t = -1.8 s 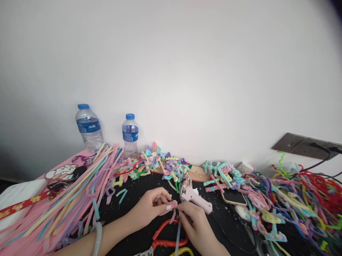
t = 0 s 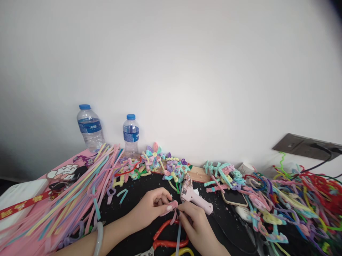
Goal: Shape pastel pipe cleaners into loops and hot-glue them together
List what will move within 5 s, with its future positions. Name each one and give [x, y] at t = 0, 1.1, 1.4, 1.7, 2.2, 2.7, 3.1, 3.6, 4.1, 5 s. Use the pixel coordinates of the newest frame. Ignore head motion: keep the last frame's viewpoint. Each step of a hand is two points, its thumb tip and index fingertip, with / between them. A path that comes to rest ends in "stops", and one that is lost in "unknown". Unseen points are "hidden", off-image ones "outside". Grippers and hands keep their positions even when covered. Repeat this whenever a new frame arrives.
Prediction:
pink looped pipe cleaner: [174, 208] [174, 209] [174, 207] [173, 203] [169, 206] [168, 209] [168, 213] [165, 199] [163, 192] [165, 195]
pale pink hot glue gun: [193, 196] [193, 196] [193, 196] [193, 196] [193, 196] [193, 196] [193, 196] [190, 193] [198, 189] [193, 198]
left hand: [176, 205]/[172, 203] [176, 205]/[172, 203] [175, 205]/[172, 202] [174, 203]/[172, 200] [172, 203]/[172, 196] [173, 206]/[173, 200] [174, 211]/[174, 205] [169, 192]/[167, 188] [166, 185]/[164, 182] [167, 188]/[167, 185]
right hand: [181, 211]/[174, 219] [181, 211]/[174, 219] [180, 213]/[174, 218] [179, 215]/[174, 213] [182, 209]/[176, 200] [185, 206]/[177, 204] [185, 204]/[178, 207] [196, 204]/[192, 188] [196, 195]/[194, 188] [186, 204]/[183, 196]

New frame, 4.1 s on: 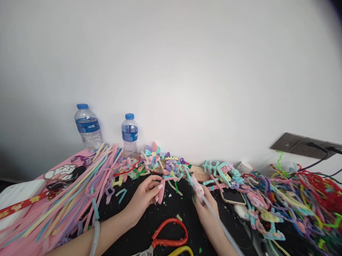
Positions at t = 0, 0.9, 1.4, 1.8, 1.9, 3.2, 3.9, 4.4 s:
pale pink hot glue gun: [197, 188] [192, 196] stops
right hand: [195, 194]/[193, 187] [185, 202]/[182, 194] [184, 202]/[181, 193] [185, 202]/[181, 193] [185, 202]/[181, 194] stops

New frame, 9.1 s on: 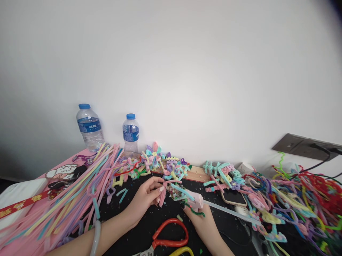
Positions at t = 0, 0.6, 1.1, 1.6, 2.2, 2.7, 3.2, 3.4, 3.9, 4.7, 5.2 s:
pink looped pipe cleaner: [164, 193] [163, 192] [163, 192] [163, 194] [162, 190] [161, 189] [167, 203] [167, 205] stops
pale pink hot glue gun: [190, 198] [189, 198] [189, 198] [190, 197] [197, 194] [192, 189] [192, 195] stops
left hand: [165, 186]/[165, 183] [165, 185]/[165, 183] [165, 185]/[165, 183] [166, 187]/[166, 184] [164, 183]/[163, 181] [163, 182]/[162, 179] [170, 197]/[170, 193] stops
right hand: [183, 203]/[179, 194] [183, 204]/[179, 195] [183, 204]/[178, 194] [183, 204]/[179, 193] [190, 198]/[187, 193] [198, 199]/[195, 187] [187, 203]/[179, 195] [187, 203]/[177, 198] [183, 207]/[174, 204] [182, 209]/[174, 213] [181, 212]/[172, 215]

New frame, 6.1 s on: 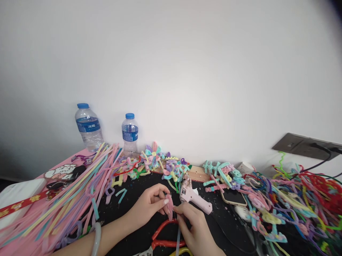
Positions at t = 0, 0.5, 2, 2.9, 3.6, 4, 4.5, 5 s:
right hand: [180, 215]/[172, 217] [179, 213]/[172, 219] [178, 210]/[173, 207] [184, 209]/[179, 194] [185, 206]/[178, 203] [184, 204]/[178, 202] [185, 202]/[179, 201] [192, 200]/[188, 190]

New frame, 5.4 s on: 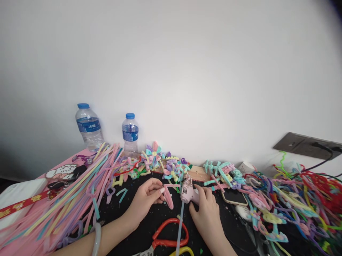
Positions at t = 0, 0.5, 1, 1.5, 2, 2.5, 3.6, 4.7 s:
pale pink hot glue gun: [189, 192] [201, 192] [193, 198] stops
right hand: [195, 202]/[194, 187] [194, 194]/[191, 188] [186, 203]/[184, 202] [186, 203]/[183, 201] stops

